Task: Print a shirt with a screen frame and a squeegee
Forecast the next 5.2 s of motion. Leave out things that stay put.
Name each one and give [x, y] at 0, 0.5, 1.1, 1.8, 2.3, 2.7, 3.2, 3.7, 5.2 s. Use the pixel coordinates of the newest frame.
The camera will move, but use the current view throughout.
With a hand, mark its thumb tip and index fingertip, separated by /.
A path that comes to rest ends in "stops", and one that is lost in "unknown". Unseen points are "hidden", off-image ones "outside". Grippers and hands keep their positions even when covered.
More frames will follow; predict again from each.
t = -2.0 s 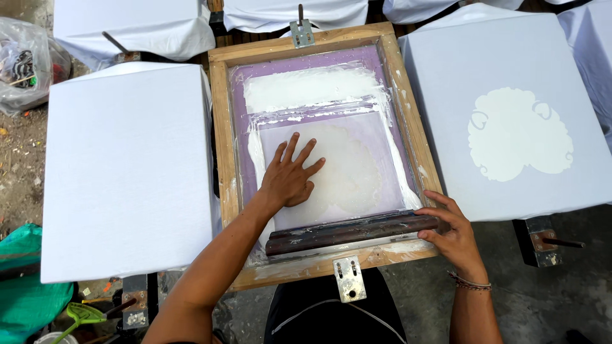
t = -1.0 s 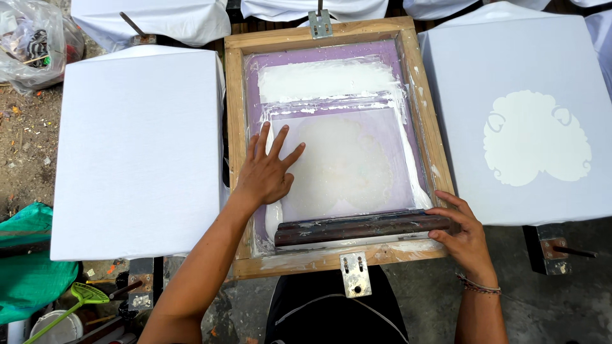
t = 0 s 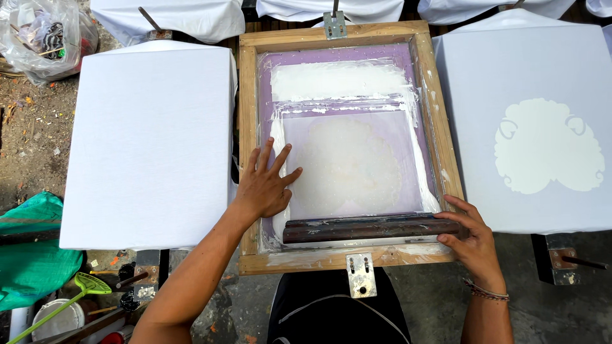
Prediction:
left hand: [290, 189]/[302, 169] [304, 182]/[318, 160] [304, 180]/[320, 160] [308, 196]/[336, 193] [302, 191]/[332, 179] [283, 200]/[312, 191] [285, 206]/[309, 202] [296, 202]/[325, 208] [349, 197]/[371, 201]

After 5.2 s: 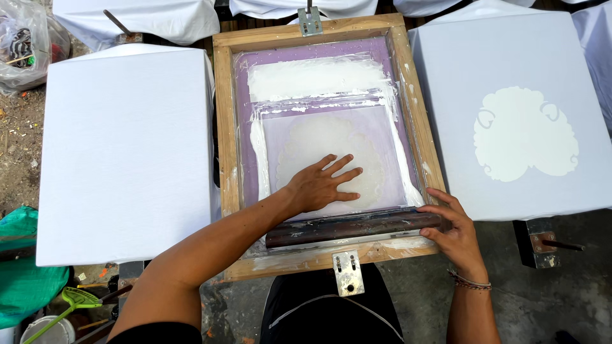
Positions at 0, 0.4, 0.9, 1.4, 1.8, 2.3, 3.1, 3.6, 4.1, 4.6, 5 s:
dark wooden squeegee: [353, 228] [352, 229] [351, 229] [351, 229] [351, 228] [351, 229] [351, 229] [358, 224] [362, 232] [353, 181] [362, 224]
left hand: [333, 195]/[355, 198] [340, 197]/[360, 200] [345, 196]/[366, 199] [342, 191]/[365, 191] [346, 184]/[373, 182] [347, 177]/[375, 172] [344, 147]/[366, 117] [244, 189]/[230, 177] [234, 221]/[229, 224] [216, 256]/[214, 259] [217, 236]/[223, 236]
right hand: [415, 231]/[419, 209] [414, 231]/[418, 208] [414, 232]/[418, 210] [413, 232]/[417, 209] [413, 232]/[418, 209] [413, 233]/[418, 210] [414, 232]/[417, 209] [368, 239]/[355, 219] [357, 239]/[336, 227] [355, 189]/[328, 176] [413, 231]/[411, 208]

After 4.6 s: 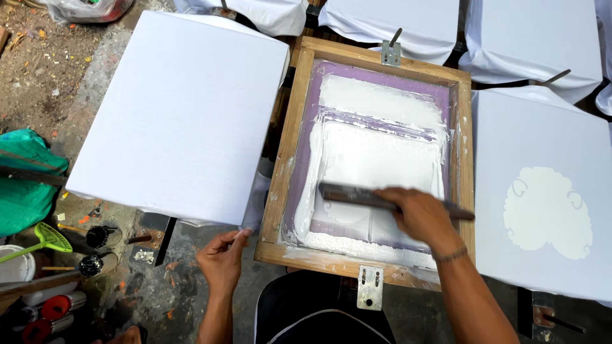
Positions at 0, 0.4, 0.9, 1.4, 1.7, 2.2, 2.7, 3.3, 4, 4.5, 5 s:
wooden screen printing frame with purple mesh: [375, 161] [375, 160] [373, 160] [376, 162] [379, 163] [380, 166] [381, 170] [383, 170] [383, 165] [380, 156] [381, 147]
dark wooden squeegee: [396, 202] [392, 244] [392, 252] [398, 250] [396, 250] [391, 243] [389, 241] [390, 241] [393, 244] [391, 231] [394, 232]
left hand: [247, 231]/[244, 233] [258, 212]/[261, 214] [249, 201]/[255, 198] [242, 221]/[242, 210] [228, 238]/[230, 232] [241, 262]/[240, 262] [272, 288]/[265, 302] [264, 303]/[268, 299] [250, 269]/[243, 262] [262, 222]/[267, 224] [262, 219]/[266, 229]
right hand: [396, 210]/[373, 191] [442, 264]/[444, 243] [449, 270]/[453, 252] [451, 267]/[455, 251] [450, 268]/[456, 251] [445, 263]/[452, 248] [442, 260]/[450, 247] [438, 261]/[451, 247] [442, 262]/[454, 247] [439, 248]/[452, 236] [440, 251]/[452, 235]

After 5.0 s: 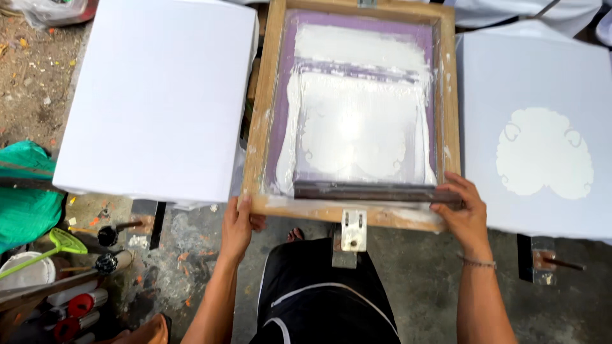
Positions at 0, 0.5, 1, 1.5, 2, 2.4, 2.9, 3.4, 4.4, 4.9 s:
wooden screen printing frame with purple mesh: [357, 109] [358, 104] [358, 104] [358, 104] [358, 104] [351, 109] [353, 100] [261, 104] [249, 93] [249, 93]
dark wooden squeegee: [379, 193] [372, 185] [365, 151] [363, 155] [367, 194] [366, 197] [377, 206] [278, 185] [278, 189] [269, 199]
left hand: [244, 195]/[251, 205] [325, 194]/[318, 175] [314, 156]/[311, 147] [312, 156]/[308, 146] [284, 152]/[284, 142] [259, 103]/[261, 123] [231, 97]/[230, 126] [149, 95]/[158, 113] [182, 114]/[178, 109] [115, 166]/[115, 162]
right hand: [425, 205]/[437, 188] [411, 199]/[430, 176] [409, 161]/[425, 145] [411, 167]/[427, 153] [420, 211]/[426, 195] [422, 211]/[423, 192] [455, 214]/[453, 194] [348, 192]/[350, 178] [330, 204]/[341, 177] [268, 207]/[243, 189]

